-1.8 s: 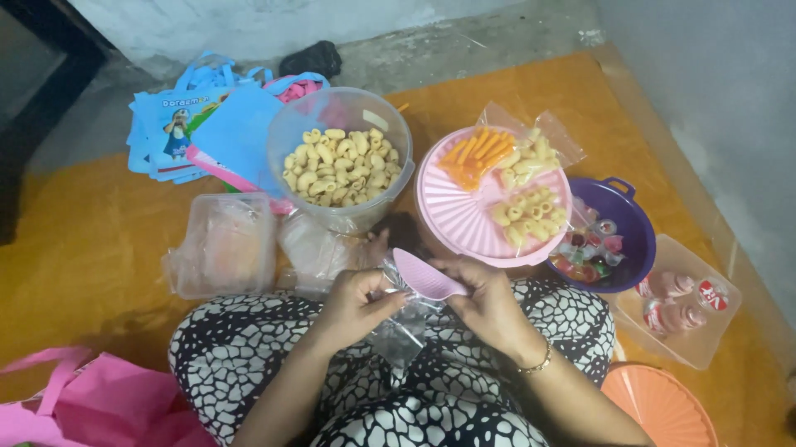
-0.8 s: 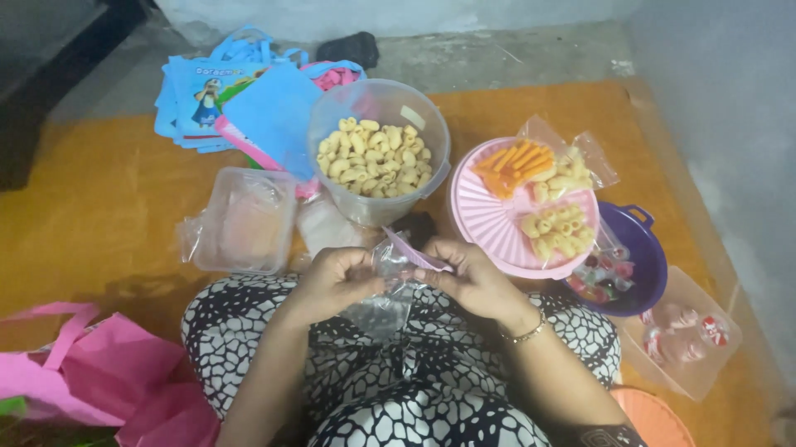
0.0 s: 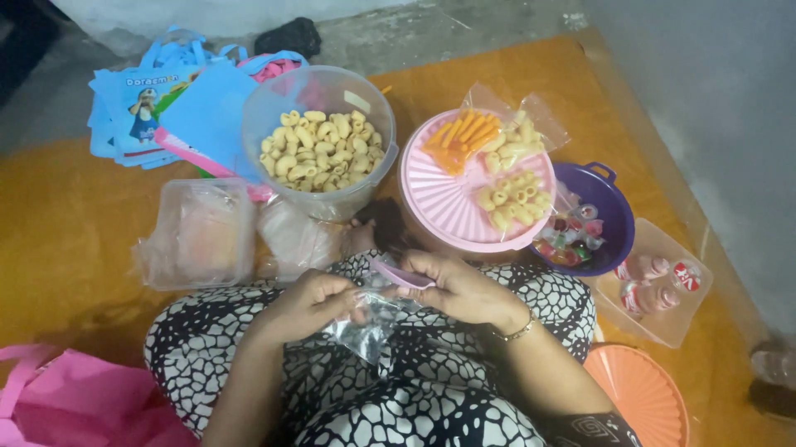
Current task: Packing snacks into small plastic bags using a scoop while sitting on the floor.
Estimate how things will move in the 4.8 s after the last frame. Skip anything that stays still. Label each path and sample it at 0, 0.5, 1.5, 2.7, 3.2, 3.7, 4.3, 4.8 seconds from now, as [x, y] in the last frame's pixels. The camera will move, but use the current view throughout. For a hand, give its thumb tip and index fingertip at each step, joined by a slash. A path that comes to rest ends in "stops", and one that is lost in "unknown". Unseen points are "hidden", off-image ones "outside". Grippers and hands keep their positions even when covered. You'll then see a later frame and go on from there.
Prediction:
pink plastic scoop: [405, 276] [426, 228] [589, 205] [511, 193] [333, 126] [340, 145] [386, 135] [392, 133]
small clear plastic bag: [367, 323] [375, 262] [345, 279] [304, 220] [267, 208] [257, 204] [254, 203] [265, 193]
left hand: [363, 297]/[365, 313] [357, 300]/[357, 272] [374, 289]/[347, 250] [336, 226]/[281, 181] [295, 210]/[221, 174] [288, 209]/[224, 180] [283, 208]/[226, 189] [286, 192]/[258, 192]
right hand: [398, 289]/[403, 286] [410, 246]/[415, 250] [568, 216]/[574, 216] [535, 204]/[528, 195] [345, 129]/[343, 120] [351, 137]/[353, 141] [342, 155]/[351, 156] [336, 153]/[337, 155]

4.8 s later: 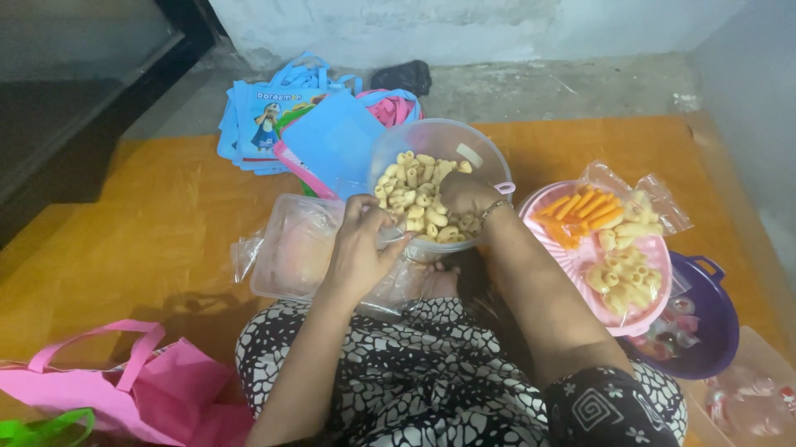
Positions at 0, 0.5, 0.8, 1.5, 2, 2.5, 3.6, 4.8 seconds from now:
pink plastic scoop: [500, 189] [436, 171] [457, 139] [445, 131] [432, 116] [441, 122] [451, 130] [443, 148]
small clear plastic bag: [389, 231] [399, 194] [422, 176] [436, 163] [441, 157] [441, 169] [438, 185] [424, 200]
left hand: [407, 234]/[384, 229] [411, 206]/[389, 178] [433, 190]/[413, 147] [462, 163]/[389, 102] [471, 148]/[391, 95] [461, 191]/[403, 125] [424, 171]/[421, 162] [416, 196]/[424, 167]
right hand: [442, 197]/[439, 198] [455, 165]/[449, 159] [482, 134]/[474, 130] [466, 119]/[466, 127] [439, 150]/[441, 135] [463, 141]/[454, 134] [471, 151]/[462, 135] [462, 169]/[454, 157]

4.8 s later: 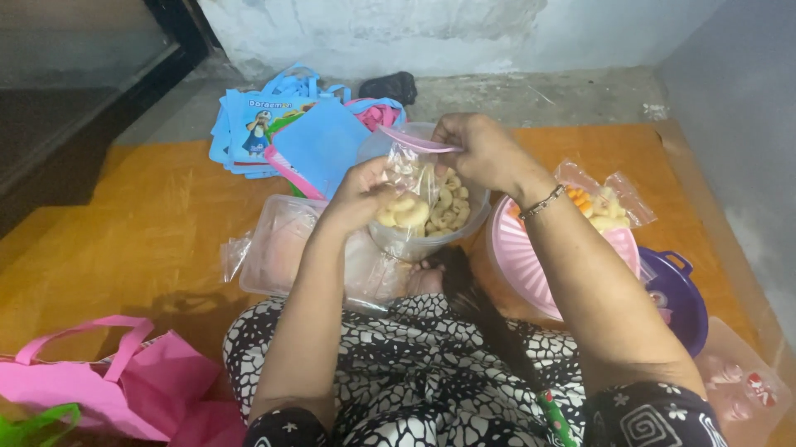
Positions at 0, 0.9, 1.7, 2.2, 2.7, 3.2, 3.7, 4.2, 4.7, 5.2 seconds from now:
pink plastic scoop: [423, 143] [432, 156] [490, 200] [490, 213] [407, 191] [424, 153] [456, 122] [433, 148] [444, 94] [418, 124]
small clear plastic bag: [407, 192] [355, 200] [363, 211] [377, 209] [370, 203] [384, 167] [416, 155] [422, 158] [416, 152] [423, 175]
left hand: [399, 190]/[407, 163] [385, 201]/[338, 172] [392, 215]/[339, 181] [393, 218]/[374, 201] [385, 206]/[363, 179] [396, 172]/[370, 151] [428, 160]/[401, 124] [443, 169]/[408, 98] [435, 154]/[404, 115] [457, 174]/[407, 112]
right hand: [441, 162]/[434, 151] [438, 150]/[457, 156] [448, 196]/[452, 198] [429, 201]/[439, 201] [421, 190]/[428, 188] [438, 163]/[438, 157] [484, 124]/[480, 125] [452, 137]/[449, 143] [471, 104]/[469, 84] [434, 152]/[429, 144]

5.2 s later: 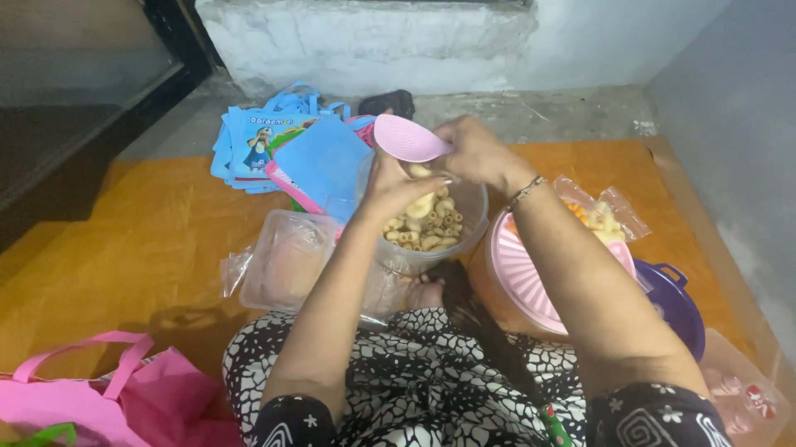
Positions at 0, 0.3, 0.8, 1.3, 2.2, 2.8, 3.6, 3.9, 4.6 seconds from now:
pink plastic scoop: [417, 140] [436, 126] [430, 125] [419, 168] [443, 161] [443, 167] [451, 160] [435, 183] [444, 169]
small clear plastic bag: [422, 190] [435, 184] [431, 185] [431, 213] [435, 218] [438, 228] [447, 223] [446, 231] [434, 208]
left hand: [455, 189]/[406, 129] [435, 208]/[424, 167] [439, 206]/[433, 182] [445, 211]/[440, 186] [446, 215]/[443, 192] [450, 212]/[443, 191] [446, 215]/[437, 198] [449, 222]/[438, 189] [459, 239]/[395, 159]
right hand: [432, 168]/[427, 160] [444, 154]/[444, 143] [433, 160]/[430, 152] [433, 205]/[429, 188] [451, 187]/[451, 180] [457, 194]/[458, 186] [460, 190]/[454, 183] [447, 207]/[447, 195] [451, 197]/[452, 185]

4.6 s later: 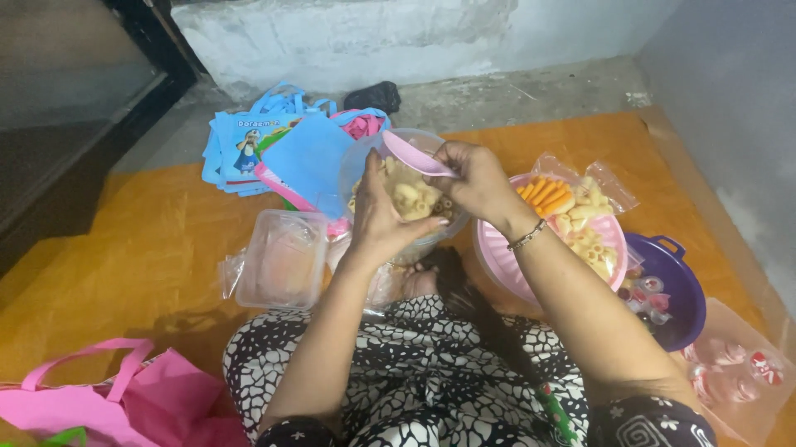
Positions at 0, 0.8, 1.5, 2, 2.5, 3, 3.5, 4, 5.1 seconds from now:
pink plastic scoop: [420, 158] [480, 196] [432, 189] [395, 183] [419, 160] [424, 133] [414, 139] [418, 122] [395, 101]
small clear plastic bag: [414, 197] [354, 214] [360, 213] [355, 212] [371, 180] [408, 173] [401, 163] [404, 165] [409, 173]
left hand: [440, 227]/[371, 151] [373, 216]/[339, 189] [380, 212]/[350, 187] [375, 210]/[343, 183] [392, 185]/[358, 162] [427, 167]/[395, 141] [426, 164]/[386, 126] [428, 169]/[392, 134] [424, 173]/[398, 144]
right hand: [430, 184]/[430, 173] [443, 178]/[447, 183] [405, 204]/[416, 202] [409, 188]/[410, 181] [435, 172]/[434, 160] [448, 137]/[439, 119] [437, 144]/[430, 127] [414, 138]/[434, 126] [401, 133]/[410, 122]

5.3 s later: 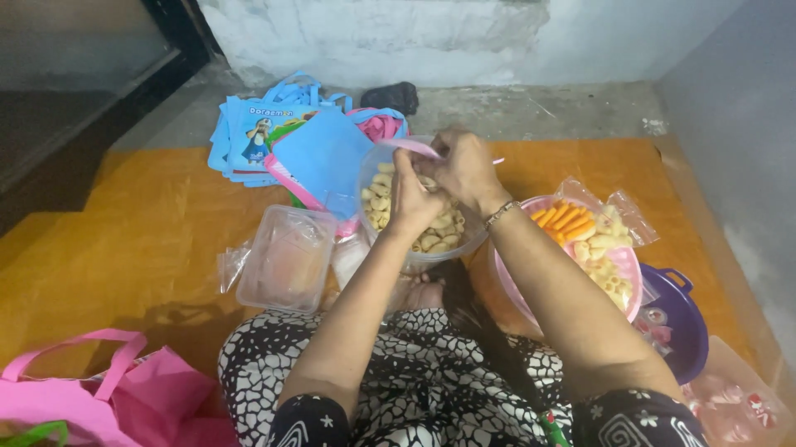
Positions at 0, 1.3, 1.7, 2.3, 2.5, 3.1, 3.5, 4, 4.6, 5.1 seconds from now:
pink plastic scoop: [420, 149] [459, 152] [442, 181] [466, 198] [470, 187] [464, 181] [478, 186] [485, 180] [483, 201] [479, 206]
small clear plastic bag: [430, 189] [439, 236] [434, 249] [434, 249] [438, 249] [437, 245] [442, 254] [443, 252] [451, 266] [448, 271]
left hand: [454, 184]/[424, 144] [452, 246]/[453, 213] [443, 218]/[447, 213] [452, 240]/[448, 213] [458, 244]/[455, 208] [453, 240]/[442, 197] [462, 239]/[460, 211] [447, 213]/[452, 202] [459, 235]/[459, 230] [452, 230]/[446, 222]
right hand: [421, 166]/[429, 153] [449, 193]/[451, 185] [443, 220]/[453, 210] [459, 235]/[476, 219] [463, 221]/[475, 222] [460, 229]/[466, 206] [447, 221]/[468, 218] [457, 235]/[461, 202] [466, 241]/[467, 232] [464, 241]/[465, 236]

